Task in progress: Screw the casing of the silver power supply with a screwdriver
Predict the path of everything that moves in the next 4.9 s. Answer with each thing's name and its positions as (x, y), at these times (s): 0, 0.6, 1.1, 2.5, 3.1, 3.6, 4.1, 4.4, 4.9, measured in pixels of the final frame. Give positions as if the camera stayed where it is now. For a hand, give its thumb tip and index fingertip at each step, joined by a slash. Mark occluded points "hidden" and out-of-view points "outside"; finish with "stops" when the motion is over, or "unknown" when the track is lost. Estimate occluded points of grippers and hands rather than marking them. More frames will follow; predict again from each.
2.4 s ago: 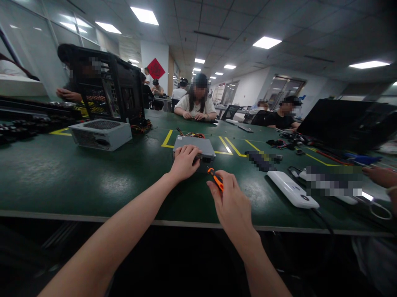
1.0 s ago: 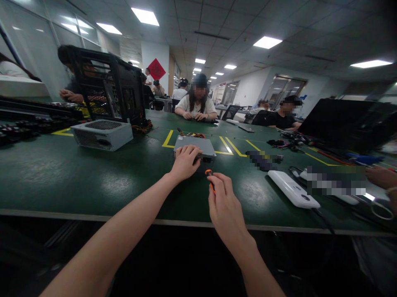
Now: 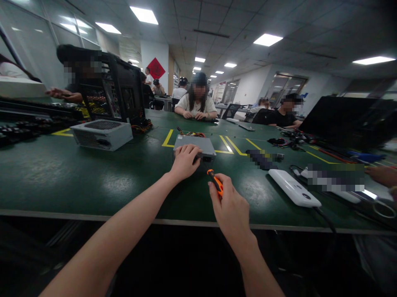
orange and black screwdriver: (213, 177) (214, 176) (237, 181) (230, 195) (225, 192) (221, 192) (228, 186) (228, 185) (226, 183)
left hand: (199, 159)/(202, 153) (199, 159)/(202, 153) (197, 162)/(198, 161) (203, 162)/(203, 167) (205, 161)/(207, 163) (206, 161)/(207, 165) (207, 169)/(212, 170) (207, 168)/(212, 170) (205, 165)/(208, 163)
right hand: (212, 184)/(215, 177) (215, 184)/(217, 179) (252, 187)/(247, 186) (239, 209)/(241, 201) (231, 207)/(234, 198) (223, 208)/(226, 198) (231, 200)/(232, 191) (230, 197)/(231, 189) (227, 194)/(229, 186)

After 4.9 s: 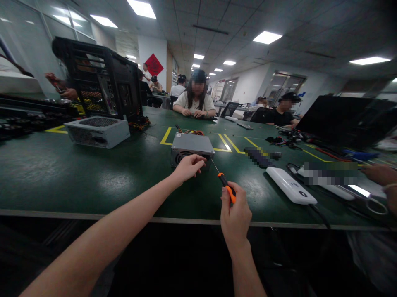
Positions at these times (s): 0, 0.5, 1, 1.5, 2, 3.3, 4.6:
orange and black screwdriver: (224, 181) (223, 176) (224, 178) (225, 180) (221, 181) (224, 174) (216, 168)
left hand: (203, 163)/(206, 161) (194, 155)/(199, 149) (195, 161)/(199, 149) (194, 161)/(198, 150) (194, 162)/(198, 150) (192, 157)/(195, 148) (190, 156)/(194, 147)
right hand: (226, 192)/(228, 184) (224, 186)/(225, 176) (224, 189)/(227, 181) (227, 192)/(228, 183) (223, 194)/(226, 182) (225, 184)/(227, 171) (216, 178)/(216, 175)

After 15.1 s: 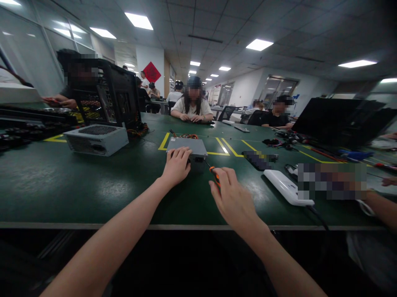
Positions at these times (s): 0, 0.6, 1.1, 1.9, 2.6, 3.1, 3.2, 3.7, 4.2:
left hand: (188, 163)/(193, 152) (188, 163)/(193, 152) (188, 164)/(192, 153) (188, 163)/(193, 153) (188, 163)/(193, 152) (188, 163)/(193, 152) (189, 164)/(193, 153) (196, 163)/(195, 151) (203, 161)/(197, 152)
right hand: (212, 182)/(213, 172) (214, 181)/(214, 173) (213, 183)/(212, 173) (211, 183)/(212, 173) (215, 181)/(217, 172) (216, 181)/(214, 173) (216, 180)/(219, 172) (219, 182)/(218, 172) (221, 177)/(221, 174)

